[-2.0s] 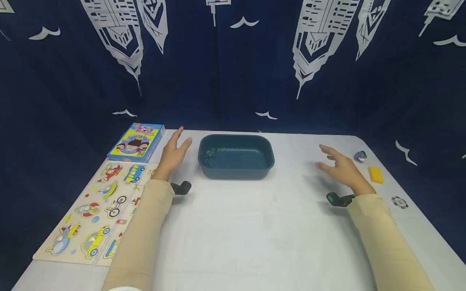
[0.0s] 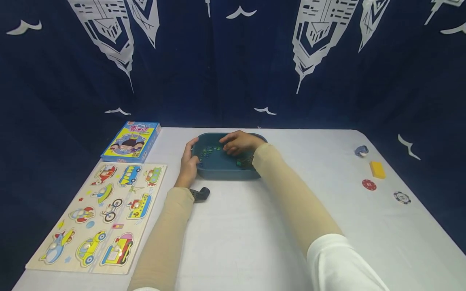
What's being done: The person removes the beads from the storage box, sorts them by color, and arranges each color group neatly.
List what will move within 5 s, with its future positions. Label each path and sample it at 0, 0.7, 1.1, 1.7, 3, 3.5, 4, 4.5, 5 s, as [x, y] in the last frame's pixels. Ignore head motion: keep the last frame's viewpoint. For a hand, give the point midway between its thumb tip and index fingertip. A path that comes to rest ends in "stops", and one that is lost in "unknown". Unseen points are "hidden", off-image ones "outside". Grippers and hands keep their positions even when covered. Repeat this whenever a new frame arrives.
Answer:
green glass bead: hidden [218, 151] [217, 153] [255, 122] [278, 150] stops
right hand: [228, 146] [223, 152] [223, 152] [259, 123] [284, 149] [272, 129] [230, 140] [217, 149] [217, 154]

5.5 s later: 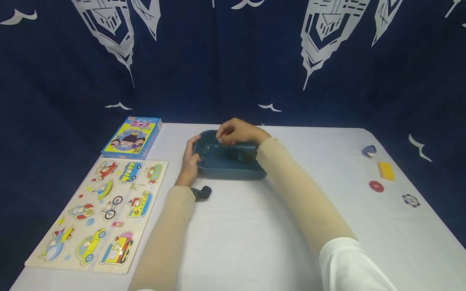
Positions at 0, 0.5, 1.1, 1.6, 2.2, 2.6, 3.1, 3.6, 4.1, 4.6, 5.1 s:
green glass bead: [219, 140] [270, 131] [291, 147] [288, 150] stops
blue glass bead: hidden hidden hidden hidden hidden hidden hidden [241, 150] [239, 144] [274, 132] [295, 144]
right hand: [224, 141] [274, 132] [295, 147] [293, 150] [291, 135] [263, 133] [248, 145] [248, 152] [246, 146] [278, 134] [300, 144]

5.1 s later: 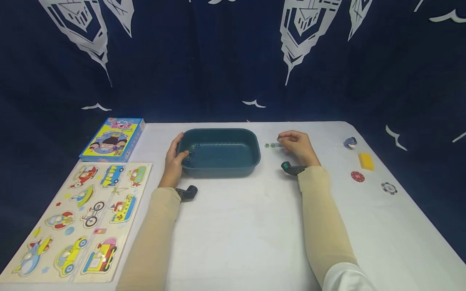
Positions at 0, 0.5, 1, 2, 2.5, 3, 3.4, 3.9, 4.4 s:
blue glass bead: [279, 139] [279, 145] [278, 145] [267, 150] stops
blue glass bead: hidden hidden hidden hidden hidden hidden hidden [201, 152] [224, 136]
right hand: [284, 139] [284, 144] [283, 145] [272, 152] [268, 131] [217, 137] [205, 147] [208, 153] [230, 137]

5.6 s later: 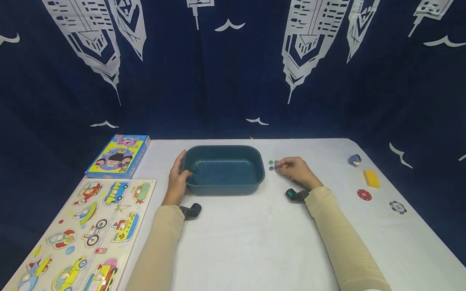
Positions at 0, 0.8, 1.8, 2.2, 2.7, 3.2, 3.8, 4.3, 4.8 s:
blue glass bead: hidden hidden [197, 172] [207, 160] [254, 152] [282, 159] [282, 169] stops
right hand: [281, 168] [230, 158] [203, 173] [214, 162] [260, 154] [286, 161] [287, 170] [279, 153] [234, 150]

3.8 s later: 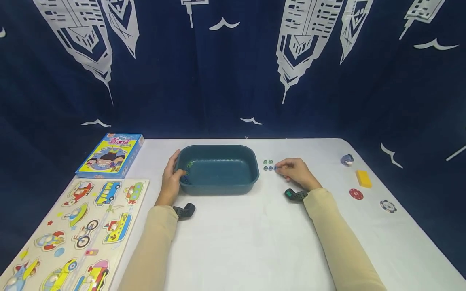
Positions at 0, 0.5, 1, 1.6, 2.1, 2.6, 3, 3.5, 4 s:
green glass bead: hidden hidden hidden hidden [192, 163] [202, 157] [238, 139] [277, 143] [280, 156]
right hand: [282, 169] [273, 152] [229, 150] [200, 159] [198, 165] [207, 158] [243, 140] [281, 143] [285, 156]

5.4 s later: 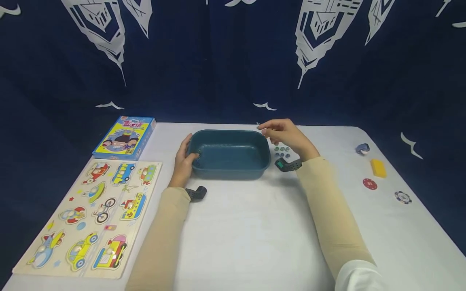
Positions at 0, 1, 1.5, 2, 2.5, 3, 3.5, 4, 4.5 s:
green glass bead: hidden [199, 151] [206, 151] [239, 134] [283, 136] [296, 146] stops
right hand: [265, 131] [205, 151] [212, 151] [244, 137] [287, 137] [301, 145] [299, 150] [301, 147] [294, 135]

